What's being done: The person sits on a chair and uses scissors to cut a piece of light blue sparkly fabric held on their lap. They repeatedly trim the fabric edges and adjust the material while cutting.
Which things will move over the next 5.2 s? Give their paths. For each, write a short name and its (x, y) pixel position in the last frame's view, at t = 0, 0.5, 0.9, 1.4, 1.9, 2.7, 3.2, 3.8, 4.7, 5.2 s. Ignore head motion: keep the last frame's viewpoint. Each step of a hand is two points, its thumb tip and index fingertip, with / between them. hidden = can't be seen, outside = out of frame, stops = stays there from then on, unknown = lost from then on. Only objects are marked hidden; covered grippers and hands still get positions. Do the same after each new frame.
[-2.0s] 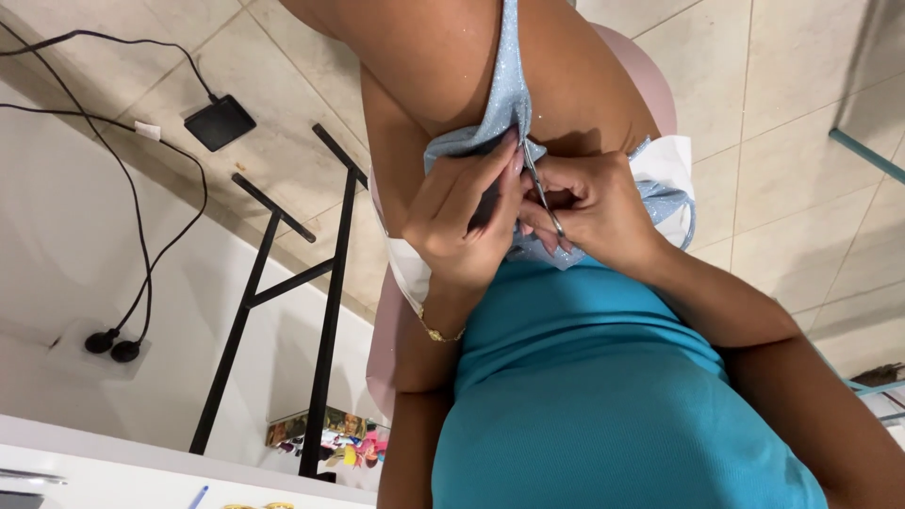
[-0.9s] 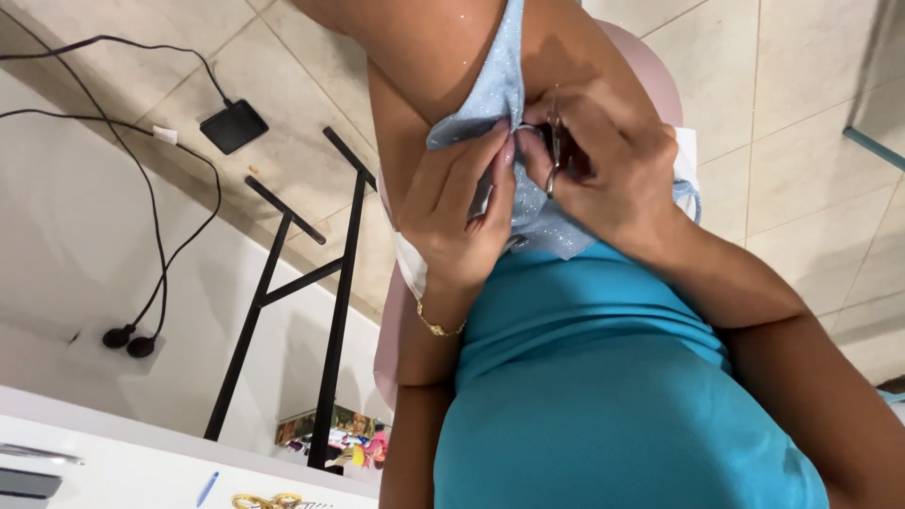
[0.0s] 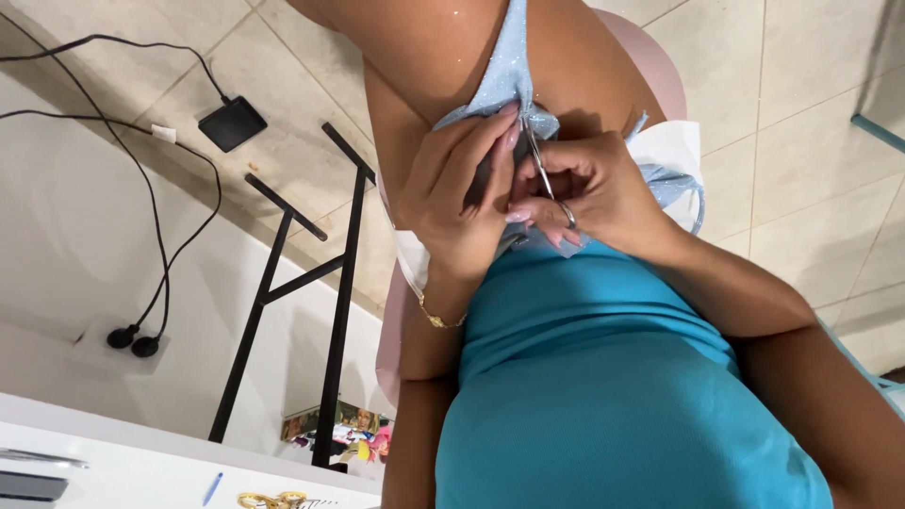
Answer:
light blue sparkly fabric: (509, 106) (512, 104) (510, 106) (512, 105) (512, 108) (525, 156) (528, 141) (521, 122) (521, 120) (533, 160)
small silver scissors: (543, 173) (543, 172) (543, 171) (545, 168) (545, 166) (570, 128) (576, 189) (545, 160) (547, 157) (597, 171)
left hand: (510, 110)/(516, 107) (514, 113)/(515, 109) (515, 116)/(519, 110) (517, 116)/(517, 110) (520, 120)/(519, 109) (503, 131)/(504, 124) (509, 112)/(509, 103) stops
right hand: (509, 218)/(520, 201) (512, 215)/(521, 201) (508, 213)/(521, 201) (510, 213)/(522, 203) (511, 210)/(522, 198) (537, 101)/(549, 105) (531, 240)/(541, 218) (520, 207)/(525, 203) (520, 199)/(532, 201) (542, 191)/(556, 171)

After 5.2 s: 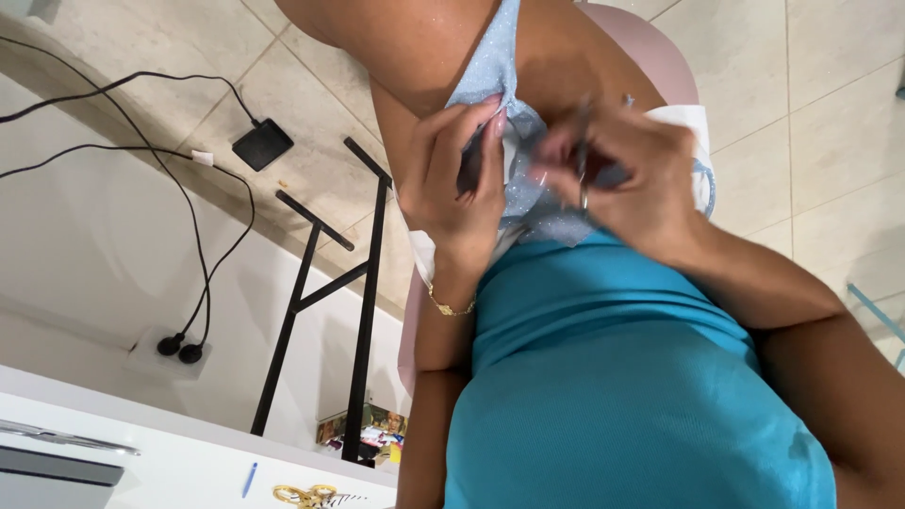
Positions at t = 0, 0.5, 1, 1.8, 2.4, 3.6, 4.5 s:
light blue sparkly fabric: (519, 148) (518, 161) (504, 212) (538, 176) (546, 181) (545, 195) (547, 189)
small silver scissors: (583, 156) (546, 106) (578, 169) (568, 120) (603, 126) (555, 136) (597, 164)
left hand: (493, 110)/(492, 103) (486, 149)/(481, 143) (484, 175)/(488, 153) (520, 144)/(492, 130) (511, 123)/(508, 113) (518, 124)/(519, 114) (521, 127)/(520, 113)
right hand: (530, 178)/(545, 159) (514, 78)/(516, 89) (520, 194)/(530, 185) (520, 122)/(519, 109) (547, 129)/(565, 98) (529, 160)/(540, 146) (549, 174)/(569, 161)

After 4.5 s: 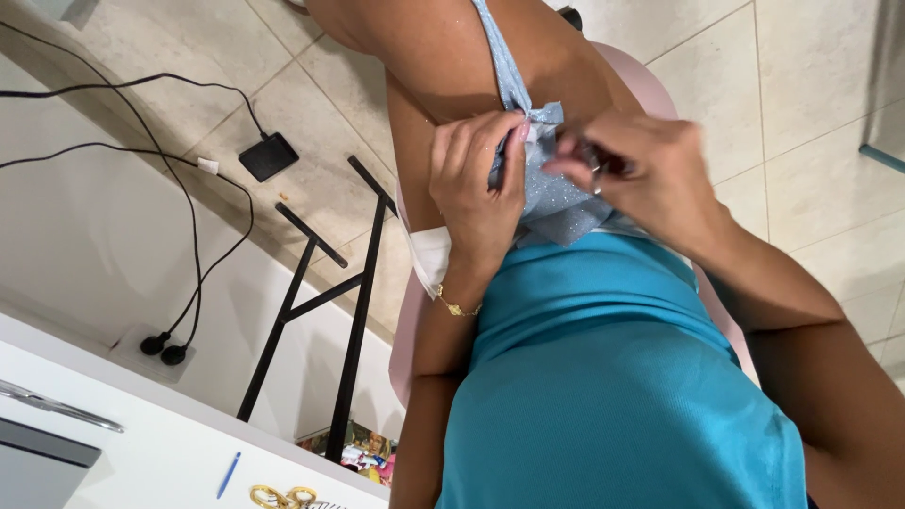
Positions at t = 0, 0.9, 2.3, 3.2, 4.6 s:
light blue sparkly fabric: (546, 181) (537, 179) (530, 185) (528, 188) (534, 178)
small silver scissors: (591, 163) (578, 142) (539, 139) (535, 142) (545, 126)
left hand: (525, 124)/(524, 111) (496, 117)/(498, 104) (500, 123)/(506, 100) (498, 121)/(499, 100) (497, 126)/(473, 110)
right hand: (547, 171)/(566, 160) (538, 125)/(553, 108) (520, 144)/(531, 147) (515, 151)/(526, 148) (512, 99)/(525, 101)

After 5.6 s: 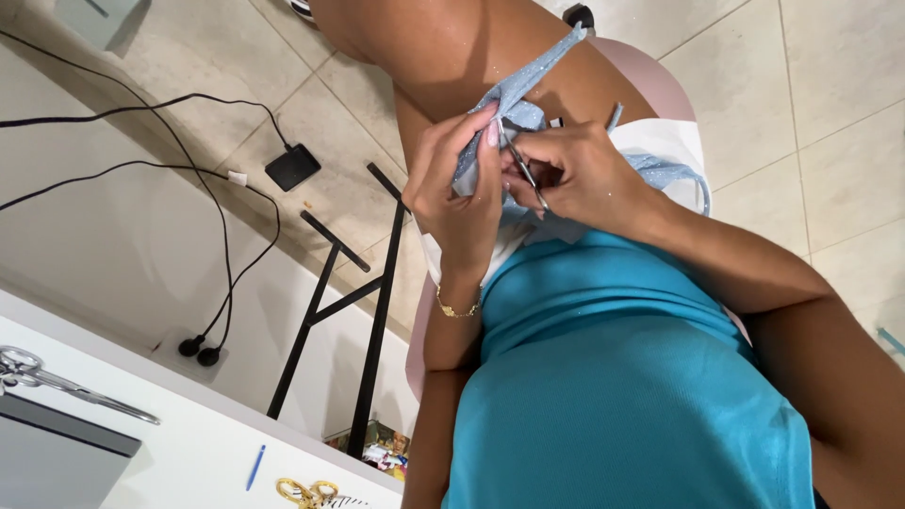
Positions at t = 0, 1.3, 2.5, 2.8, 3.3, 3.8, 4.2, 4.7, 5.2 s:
light blue sparkly fabric: (506, 124) (506, 129) (511, 160) (512, 162) (510, 159) (516, 162) (521, 164) (525, 162) (526, 176)
small silver scissors: (523, 170) (531, 156) (554, 206) (557, 206) (555, 208) (562, 209) (565, 214) (568, 209) (570, 197)
left hand: (488, 124)/(493, 114) (491, 124)/(495, 114) (520, 166)/(504, 144) (534, 175)/(506, 149) (525, 169)/(500, 144) (532, 175)/(499, 150) (536, 181)/(502, 139) (535, 180)/(501, 128) (540, 169)/(528, 156)
right hand: (497, 184)/(521, 186) (499, 178)/(514, 176) (512, 241)/(521, 223) (515, 227)/(526, 211) (513, 240)/(527, 225) (519, 247)/(533, 231) (522, 258)/(537, 237) (525, 252)/(539, 230) (533, 241)/(549, 220)

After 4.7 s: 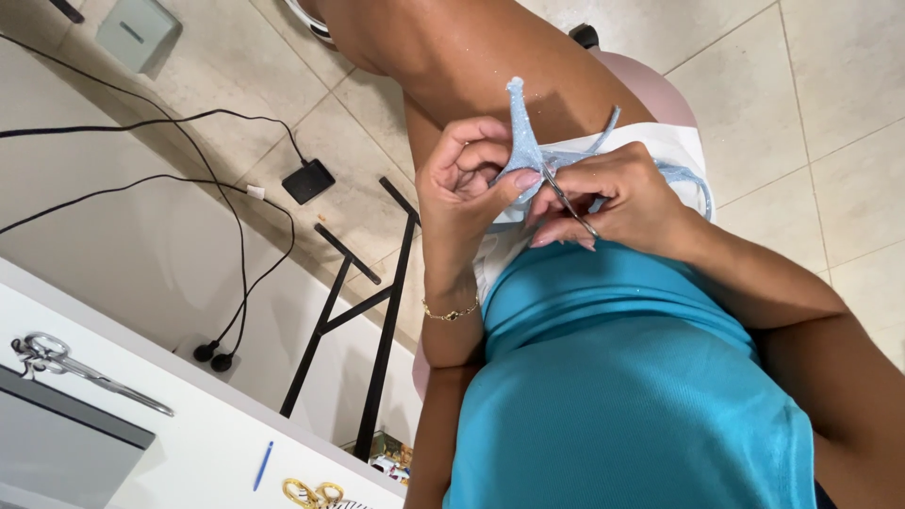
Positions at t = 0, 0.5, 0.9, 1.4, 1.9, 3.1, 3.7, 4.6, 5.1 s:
light blue sparkly fabric: (525, 160) (523, 166) (520, 183) (516, 179) (513, 165) (512, 144) (513, 142) (530, 188) (527, 188)
small silver scissors: (566, 202) (567, 190) (573, 139) (550, 133) (574, 222) (537, 181) (538, 181) (572, 161) (583, 169)
left hand: (535, 176)/(502, 128) (535, 159)/(524, 147) (487, 135)/(485, 129) (466, 148)/(467, 142) (486, 144)/(486, 137) (499, 152)/(502, 137) (499, 154)/(500, 138) (493, 170)/(498, 158) (501, 159)/(495, 153)
right hand: (525, 244)/(538, 223) (532, 233)/(548, 213) (515, 161)/(526, 122) (517, 115)/(513, 115) (510, 249)/(529, 229) (509, 230)/(525, 215) (511, 229)/(528, 216) (536, 131)/(533, 127) (522, 171)/(548, 141)

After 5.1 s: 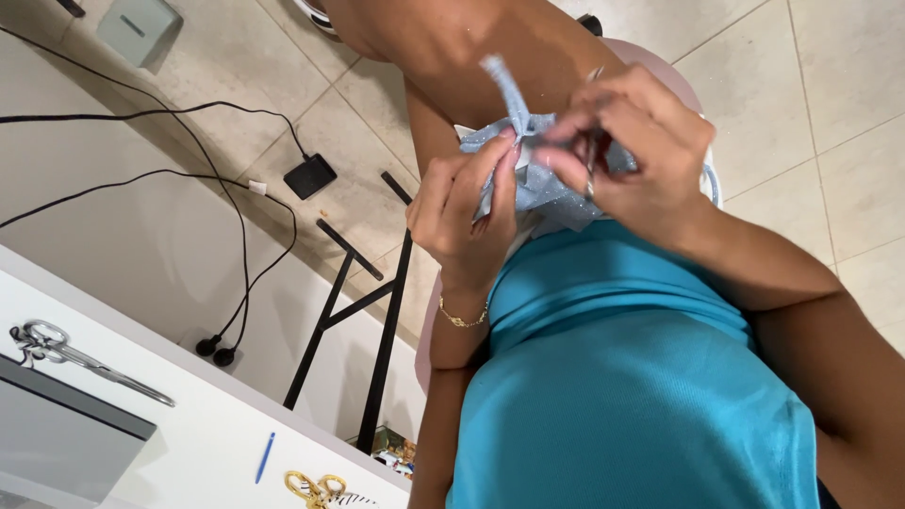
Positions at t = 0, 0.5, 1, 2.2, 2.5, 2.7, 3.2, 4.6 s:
light blue sparkly fabric: (534, 173) (528, 143) (530, 143) (536, 178) (529, 175) (535, 161) (533, 144) (534, 177)
small silver scissors: (593, 153) (554, 189) (553, 184) (583, 151) (576, 163) (591, 211) (556, 193) (588, 165)
left hand: (508, 144)/(502, 137) (510, 143)/(514, 136) (519, 145)/(520, 141) (504, 157)/(504, 151) (512, 150)/(506, 148) (512, 154)/(509, 150) (518, 150)/(521, 144) (506, 160)/(504, 159)
right hand: (530, 155)/(556, 124) (529, 241)/(539, 224) (529, 237)/(542, 222) (548, 119)/(554, 118) (535, 136)/(540, 127) (533, 237)/(557, 204) (533, 237)/(545, 226) (545, 141)/(548, 134)

